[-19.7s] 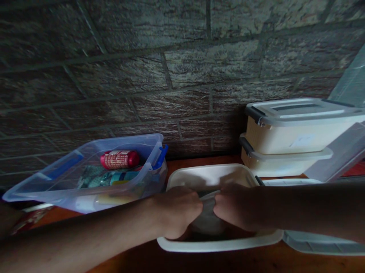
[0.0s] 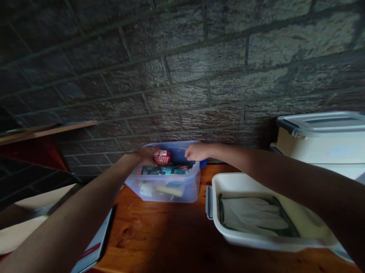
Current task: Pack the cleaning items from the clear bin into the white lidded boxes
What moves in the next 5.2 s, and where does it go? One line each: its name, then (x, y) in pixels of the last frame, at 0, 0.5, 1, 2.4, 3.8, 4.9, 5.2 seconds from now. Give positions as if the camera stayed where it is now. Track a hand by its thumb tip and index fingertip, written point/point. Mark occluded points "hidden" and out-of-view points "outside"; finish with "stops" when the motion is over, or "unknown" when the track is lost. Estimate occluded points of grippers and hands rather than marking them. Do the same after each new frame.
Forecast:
red bottle: hidden (166, 154) (175, 158) hidden (180, 151) stops
clear dish soap bottle with blue cap and label: (168, 171) (168, 171) (168, 171) (169, 159) (254, 151) (263, 145) (259, 145)
right hand: (187, 162)/(188, 159) (188, 162)/(191, 160) (185, 164)/(188, 162) (184, 158)/(185, 155) (262, 169)/(243, 138) (259, 168)/(247, 153) (259, 170)/(242, 153)

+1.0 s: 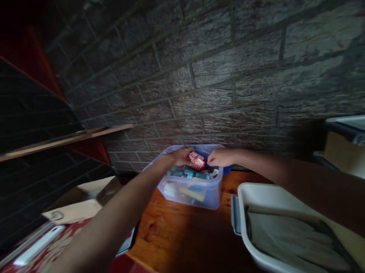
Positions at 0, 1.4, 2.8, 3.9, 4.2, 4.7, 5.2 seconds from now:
red bottle: (196, 161) hidden (206, 156) stops
clear dish soap bottle with blue cap and label: (193, 174) (191, 162) (296, 161) (309, 155) (304, 155) (300, 153) (298, 153)
left hand: (192, 167)/(194, 156) (180, 170)/(186, 163) (268, 157)/(265, 147) (316, 173)/(310, 162) (312, 163)/(300, 148) (297, 150)/(295, 138) (284, 141)/(285, 144)
right hand: (206, 167)/(209, 165) (205, 161)/(206, 157) (314, 186)/(281, 144) (306, 183)/(287, 163) (307, 186)/(279, 162) (316, 198)/(277, 161) (314, 195)/(277, 166)

